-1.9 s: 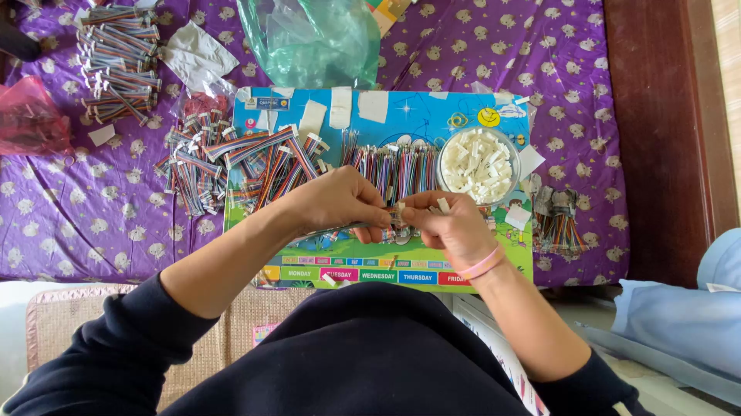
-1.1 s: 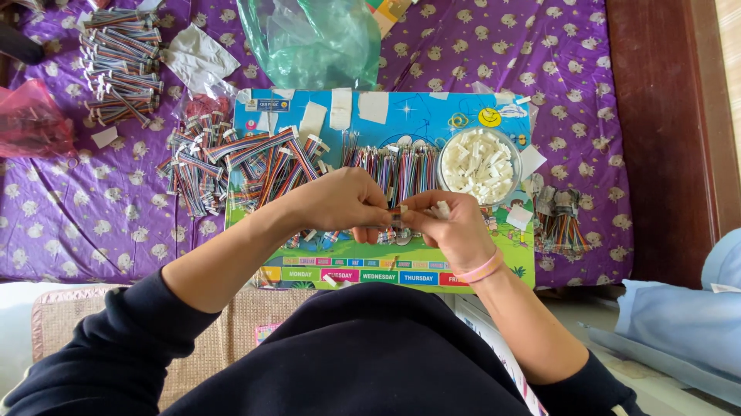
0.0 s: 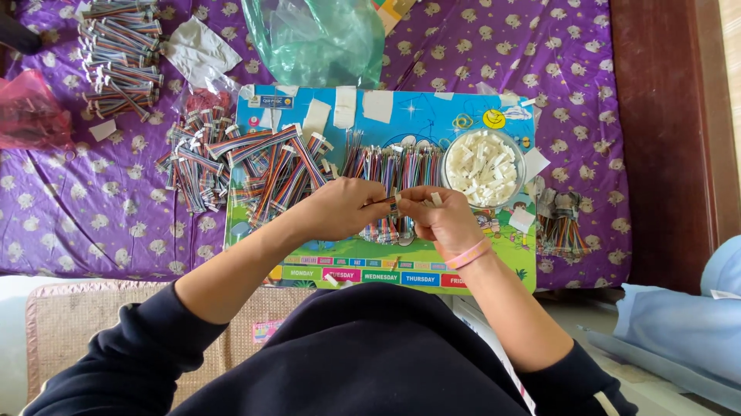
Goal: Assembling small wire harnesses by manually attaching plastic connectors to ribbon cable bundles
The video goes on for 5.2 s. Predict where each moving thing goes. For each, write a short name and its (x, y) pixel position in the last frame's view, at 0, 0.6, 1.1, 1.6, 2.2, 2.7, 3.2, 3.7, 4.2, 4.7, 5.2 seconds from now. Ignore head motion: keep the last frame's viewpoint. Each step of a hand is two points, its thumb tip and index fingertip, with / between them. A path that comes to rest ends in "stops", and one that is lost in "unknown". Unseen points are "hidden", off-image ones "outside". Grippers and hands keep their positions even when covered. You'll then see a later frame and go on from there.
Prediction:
multicolored ribbon cable: hidden hidden hidden (388, 170) (378, 159) (386, 219) (383, 221) (368, 216) (366, 226) (352, 227) (351, 213)
handful of white plastic connectors: (435, 200) (424, 206) (436, 213) hidden hidden hidden hidden (445, 206) (443, 224) (446, 233) (458, 223)
left hand: (389, 207)/(377, 218) (385, 204)/(379, 221) (338, 216)/(327, 213) (376, 193)/(372, 191) (389, 153)/(401, 161) (420, 181)/(420, 190) (419, 192)/(418, 193) (405, 182)/(408, 189) (409, 205)/(411, 211) (407, 227)/(409, 227) (403, 211)/(405, 215)
right hand: (400, 205)/(400, 199) (389, 206)/(389, 206) (424, 190)/(411, 186) (384, 203)/(376, 208) (394, 223)/(391, 225) (423, 159)/(421, 173) (421, 158)/(433, 200) (438, 157)/(407, 168) (419, 190)/(407, 188) (414, 216)/(406, 210) (424, 202)/(415, 197)

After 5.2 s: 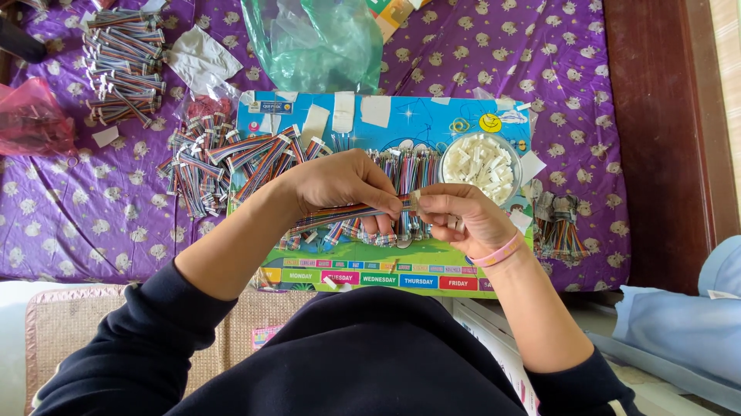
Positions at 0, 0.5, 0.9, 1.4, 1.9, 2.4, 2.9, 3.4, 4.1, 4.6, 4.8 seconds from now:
multicolored ribbon cable: (350, 213) (347, 218) (349, 221) (350, 221) (350, 220) (352, 222) (351, 209) (328, 182) (262, 158) stops
multicolored ribbon cable: hidden hidden hidden hidden hidden hidden hidden hidden (384, 186) (406, 149) (389, 153)
handful of white plastic connectors: (455, 223) (456, 226) (454, 229) (451, 224) (448, 220) (445, 215) hidden hidden (420, 237) hidden hidden
white plastic connector: (415, 201) (414, 206) (414, 210) (416, 210) (413, 204) (411, 212) (411, 197) (383, 170) (302, 151) stops
left hand: (401, 210)/(403, 215) (399, 218)/(400, 222) (399, 222)/(399, 224) (402, 217)/(404, 223) (400, 214)/(403, 221) (390, 218)/(395, 232) (405, 201)/(400, 221) (377, 176)/(378, 187) (378, 191)/(378, 200) (403, 185)/(410, 193) (408, 188)/(411, 200)
right hand: (422, 202)/(412, 197) (423, 205)/(412, 196) (422, 208)/(411, 201) (420, 209)/(414, 204) (416, 204)/(413, 200) (409, 213)/(406, 211) (414, 199)/(415, 194) (410, 177)/(407, 183) (398, 208)/(390, 220) (394, 207)/(392, 212) (394, 214)/(398, 223)

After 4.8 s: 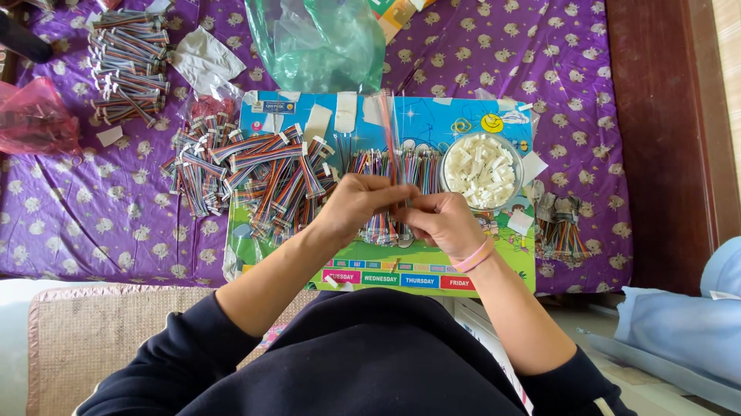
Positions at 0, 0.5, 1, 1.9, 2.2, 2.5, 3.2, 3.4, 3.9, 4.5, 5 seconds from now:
multicolored ribbon cable: (390, 153) (384, 174) (383, 224) (380, 232) (382, 230) (376, 218) (378, 229) (371, 221) (369, 229) (365, 231) (355, 224)
handful of white plastic connectors: hidden hidden hidden hidden hidden (448, 217) (446, 230) (447, 221) hidden hidden (465, 232)
white plastic connector: hidden hidden hidden hidden hidden hidden hidden hidden (419, 191) (417, 205) (423, 208)
left hand: (409, 188)/(412, 199) (389, 126)/(398, 133) (418, 197)/(416, 203) (411, 205)/(410, 209) (422, 207)/(422, 212) (414, 193)/(418, 198) (419, 214)/(423, 217) (409, 196)/(414, 197) (410, 203)/(414, 206) (412, 219)/(414, 222) (407, 224)/(413, 226)
right hand: (395, 213)/(399, 222) (401, 222)/(400, 235) (416, 163)/(416, 186) (421, 174)/(426, 211) (423, 169)/(419, 196) (436, 173)/(418, 180) (428, 188)/(417, 184) (428, 191)/(415, 187) (426, 193)/(418, 187) (418, 214)/(411, 205) (430, 212)/(419, 201)

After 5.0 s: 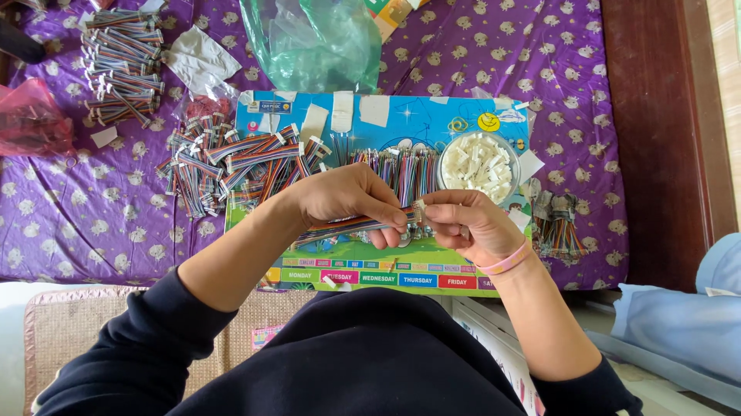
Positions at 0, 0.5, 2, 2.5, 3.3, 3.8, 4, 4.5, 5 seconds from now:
multicolored ribbon cable: (353, 225) (351, 219) (351, 215) (347, 217) (353, 204) (272, 143) stops
multicolored ribbon cable: hidden hidden hidden hidden hidden hidden (378, 193) (388, 172) (407, 139)
handful of white plastic connectors: (463, 232) (461, 231) hidden (446, 207) (450, 211) (452, 213) hidden hidden hidden
white plastic connector: (420, 209) (419, 208) (411, 203) (409, 205) (410, 193) hidden hidden hidden hidden
left hand: (404, 225)/(410, 227) (402, 223)/(406, 225) (401, 210)/(406, 219) (399, 208)/(405, 226) (398, 194)/(400, 205) (362, 198)/(357, 203) (390, 222)/(361, 218) (393, 191)/(404, 201) (423, 191)/(421, 208)
right hand: (428, 213)/(416, 202) (427, 211)/(416, 199) (413, 205)/(411, 200) (411, 208)/(409, 203) (411, 197)/(412, 192) (440, 176)/(428, 182) (427, 189)/(414, 194) (402, 208)/(394, 220) (410, 207)/(408, 219)

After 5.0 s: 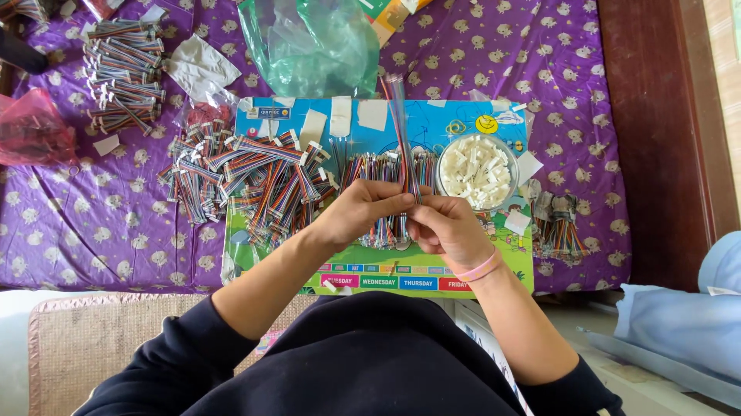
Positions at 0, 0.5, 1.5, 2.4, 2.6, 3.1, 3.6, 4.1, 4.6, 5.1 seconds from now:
multicolored ribbon cable: (403, 144) (383, 160) (383, 218) (365, 226) (365, 232) (366, 232) (351, 225) (349, 219) stops
left hand: (420, 196)/(419, 212) (388, 137)/(399, 143) (420, 185)/(418, 191) (406, 202)/(410, 208) (406, 211)/(408, 218) (407, 214)/(412, 220) (402, 223)/(404, 227) stops
right hand: (408, 211)/(406, 224) (400, 220)/(407, 240) (434, 150)/(410, 163) (425, 192)/(416, 178) (425, 197)/(416, 185) (415, 207)/(404, 197) (419, 214)/(409, 203) stops

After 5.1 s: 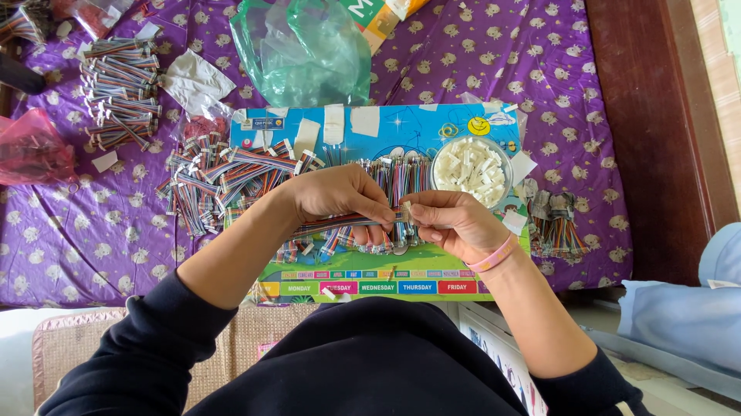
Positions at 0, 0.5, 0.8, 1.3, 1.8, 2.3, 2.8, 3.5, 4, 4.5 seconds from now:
multicolored ribbon cable: (344, 221) (343, 223) (343, 222) (341, 227) (339, 235) (338, 235) (345, 220) hidden hidden hidden
multicolored ribbon cable: hidden hidden hidden hidden hidden hidden hidden (389, 211) (392, 188) (415, 191)
white plastic connector: (406, 210) (405, 210) (405, 213) (401, 220) (399, 224) (396, 226) (400, 207) hidden hidden hidden
left hand: (393, 223)/(395, 227) (392, 225)/(392, 229) (391, 224)/(392, 228) (389, 230)/(389, 233) (394, 234)/(394, 240) (388, 232)/(387, 247) (393, 208)/(387, 222) (387, 247)/(373, 258) (393, 201)/(401, 210) (389, 189)/(402, 207)
right hand: (414, 212)/(404, 201) (414, 210)/(404, 198) (413, 217)/(405, 203) (406, 225)/(403, 214) (399, 230)/(398, 221) (395, 229)/(393, 226) (397, 211)/(400, 205) (394, 244)/(404, 260) (397, 216)/(394, 224) (409, 220)/(418, 236)

